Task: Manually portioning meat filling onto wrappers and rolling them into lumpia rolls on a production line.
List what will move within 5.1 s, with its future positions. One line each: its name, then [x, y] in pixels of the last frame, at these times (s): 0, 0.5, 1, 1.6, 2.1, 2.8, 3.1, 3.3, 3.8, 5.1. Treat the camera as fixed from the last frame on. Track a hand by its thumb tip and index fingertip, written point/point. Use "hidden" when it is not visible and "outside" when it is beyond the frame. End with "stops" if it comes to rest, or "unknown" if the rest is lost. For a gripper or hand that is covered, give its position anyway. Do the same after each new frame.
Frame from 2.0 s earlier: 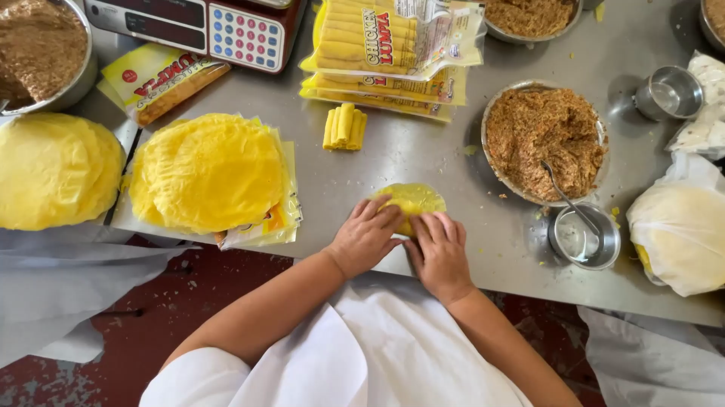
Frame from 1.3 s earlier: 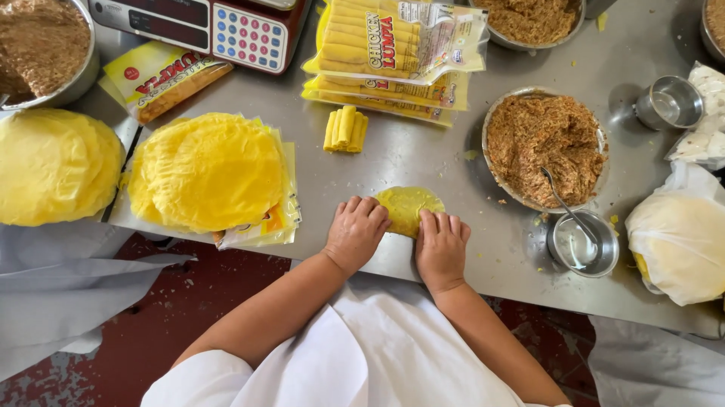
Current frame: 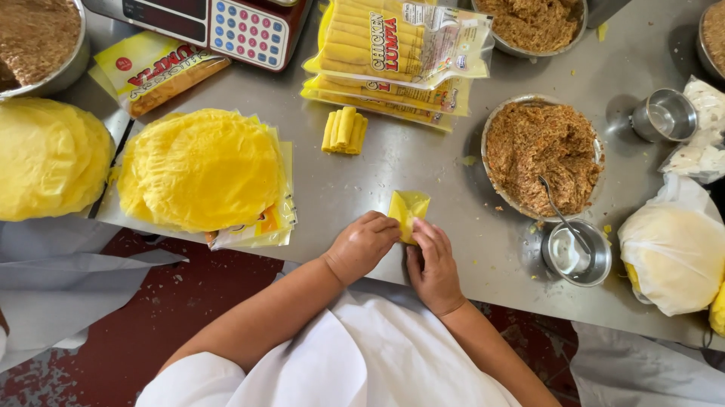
yellow lumpia wrapper: [407, 215] [408, 215] [409, 207] [410, 201] [418, 196] [414, 201] [342, 169] [315, 127] stops
yellow lumpia wrapper: hidden hidden hidden hidden hidden hidden hidden hidden [202, 172] [440, 206]
left hand: [398, 238]/[400, 233] [397, 224]/[395, 219] [400, 221]/[397, 211] [401, 202]/[406, 194] [413, 197]/[417, 196] [415, 209]/[414, 188] [349, 172]/[342, 151] [321, 125]/[311, 113] [263, 191]/[254, 170] [415, 207]/[420, 200]
right hand: [409, 247]/[410, 232] [405, 240]/[416, 212] [418, 230]/[413, 218] [421, 213]/[421, 199] [428, 200]/[425, 188] [410, 210]/[419, 191] [404, 236]/[408, 217] [403, 236]/[406, 219] [403, 233]/[405, 221] [480, 228]/[482, 212]

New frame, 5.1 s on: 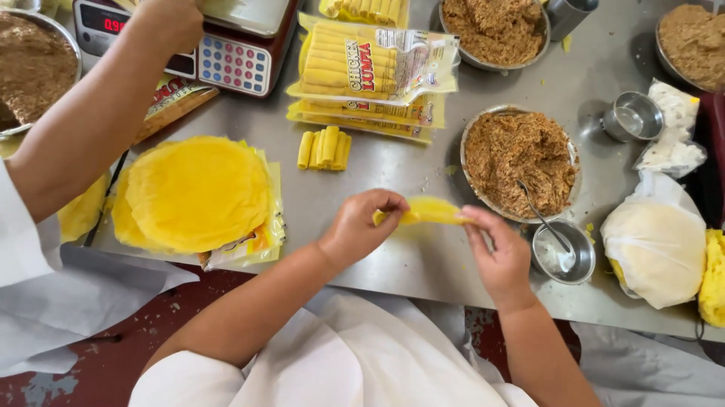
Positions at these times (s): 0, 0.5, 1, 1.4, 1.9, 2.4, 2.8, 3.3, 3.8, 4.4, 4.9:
yellow lumpia wrapper: [424, 210] [406, 237] [404, 236] [407, 237] [406, 238] [407, 236] [409, 237] [406, 237] [407, 237] [413, 229] [408, 219]
metal fork: [542, 218] [542, 218] [542, 218] [542, 218] [557, 200] [530, 210] [543, 217] [428, 261] [430, 259] [538, 213] [537, 222]
left hand: [400, 212]/[405, 205] [380, 261]/[386, 257] [370, 260]/[377, 257] [371, 261]/[381, 252] [373, 259]/[381, 253] [380, 260]/[382, 255] [380, 262]/[382, 257] [376, 259]/[380, 256] [380, 259]/[381, 254] [401, 242]/[396, 237] [403, 250]/[404, 235]
right hand: [464, 229]/[464, 213] [529, 255]/[545, 244] [405, 246]/[408, 213] [454, 218]/[466, 190] [581, 228]/[570, 206] [538, 231]/[537, 216] [549, 224]/[543, 215] [448, 282]/[437, 265] [453, 272]/[439, 260] [501, 222]/[500, 208] [408, 254]/[413, 234]

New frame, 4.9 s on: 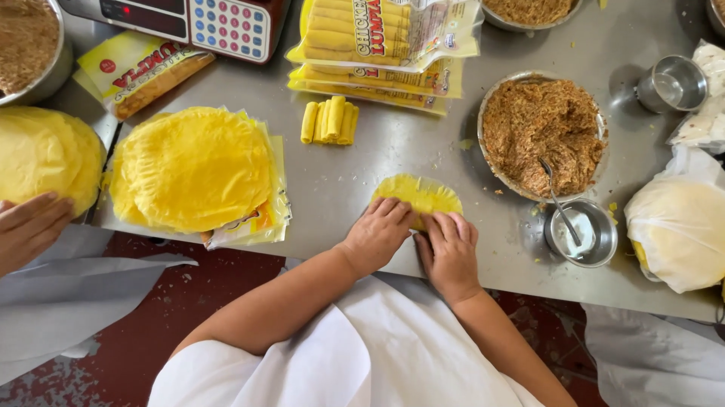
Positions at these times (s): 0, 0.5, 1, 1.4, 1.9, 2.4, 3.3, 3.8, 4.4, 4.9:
yellow lumpia wrapper: [417, 200] [417, 201] [415, 205] [420, 201] [422, 203] [425, 196] [427, 192] [430, 185] [420, 193] [315, 126]
left hand: [410, 232]/[412, 217] [400, 221]/[396, 208] [380, 225]/[388, 216] [408, 224]/[405, 200] [411, 225]/[416, 218] [416, 205]/[415, 187] [417, 191]/[418, 183] [424, 187]/[431, 182] [420, 196]/[420, 181] [324, 120]/[307, 108]
right hand: [416, 237]/[422, 216] [432, 222]/[431, 216] [449, 238]/[440, 228] [426, 242]/[419, 220] [422, 234]/[428, 208] [424, 225]/[425, 213] [437, 202]/[437, 185] [434, 195]/[436, 181] [422, 206]/[433, 185] [398, 225]/[399, 205]

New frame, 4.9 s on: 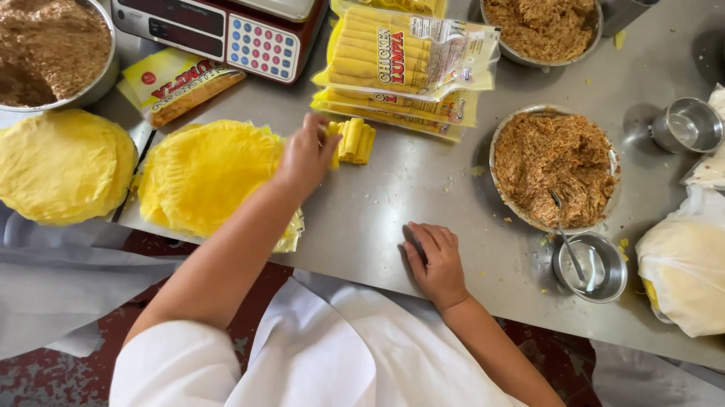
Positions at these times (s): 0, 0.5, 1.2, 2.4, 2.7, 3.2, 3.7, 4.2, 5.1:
yellow lumpia wrapper: hidden [216, 178] [214, 176] [428, 248] [440, 216] [422, 254] [418, 253] [425, 253] [428, 251]
metal fork: [568, 240] [568, 240] [568, 240] [568, 240] [568, 240] [568, 240] [568, 240] [568, 240] [553, 213]
left hand: [341, 138]/[326, 126] [269, 144]/[261, 136] [259, 191]/[254, 191] [425, 204]/[427, 201] [418, 231]/[418, 230] [391, 280]/[403, 273] [397, 282]/[400, 277] stops
right hand: [406, 243]/[408, 224] [405, 243]/[406, 228] [405, 245]/[405, 232] [465, 237]/[464, 197] [484, 264]/[473, 246] [570, 254]/[588, 245] [411, 256]/[414, 218] [513, 237]/[529, 217] [557, 235]/[552, 219]

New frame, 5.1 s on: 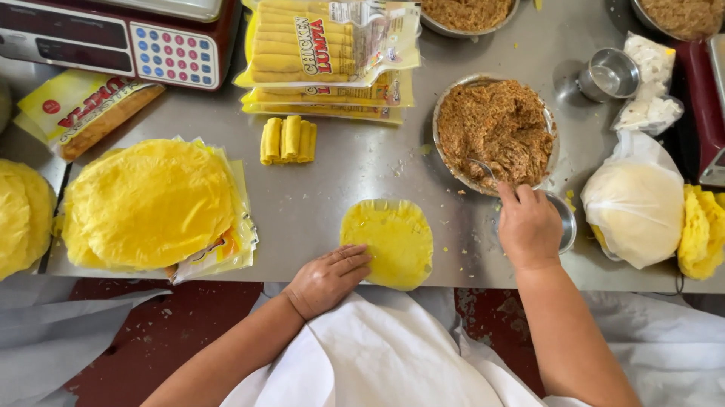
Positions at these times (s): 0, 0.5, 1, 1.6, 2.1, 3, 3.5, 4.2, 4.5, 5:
yellow lumpia wrapper: [387, 243] [386, 245] [386, 246] [386, 245] [386, 245] [386, 223] [385, 225] [388, 224] stops
metal fork: [500, 184] [504, 189] [447, 239] [414, 264] [421, 235] [518, 195] stops
left hand: [364, 277]/[368, 270] [364, 278]/[367, 272] [362, 278]/[367, 271] [362, 275]/[363, 272] [362, 276]/[363, 272] [391, 254]/[388, 238] [370, 242]/[366, 230] [375, 247]/[378, 241] [378, 242]/[380, 233] [384, 247]/[388, 239]
right hand: [509, 203]/[502, 189] [508, 197]/[496, 188] [471, 260]/[464, 246] [439, 271]/[427, 267] [443, 251]/[432, 240] [391, 258]/[395, 238] [406, 239]/[405, 233] [407, 258]/[397, 245] [400, 256]/[392, 242] [391, 254]/[391, 225]

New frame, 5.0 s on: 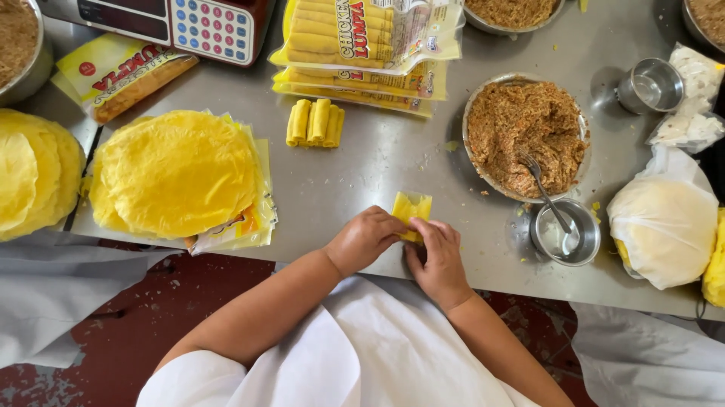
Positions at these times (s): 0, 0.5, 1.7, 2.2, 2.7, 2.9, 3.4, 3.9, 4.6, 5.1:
yellow lumpia wrapper: [411, 216] [413, 211] [415, 202] [411, 207] [394, 229] [345, 193] [307, 121] stops
yellow lumpia wrapper: hidden hidden hidden hidden hidden hidden [174, 177] [177, 177] [183, 163] [100, 64]
left hand: [401, 238]/[407, 231] [405, 220]/[404, 205] [411, 199]/[411, 199] [402, 210]/[407, 201] [393, 230]/[393, 218] [343, 186]/[337, 173] [279, 104]/[281, 96] [234, 200]/[227, 199] [133, 152]/[114, 151] [3, 32]/[42, 65]
right hand: [408, 246]/[411, 217] [416, 235]/[417, 223] [428, 205]/[426, 195] [419, 215]/[419, 202] [394, 241]/[397, 223] [390, 242]/[395, 221] [389, 244]/[393, 226] stops

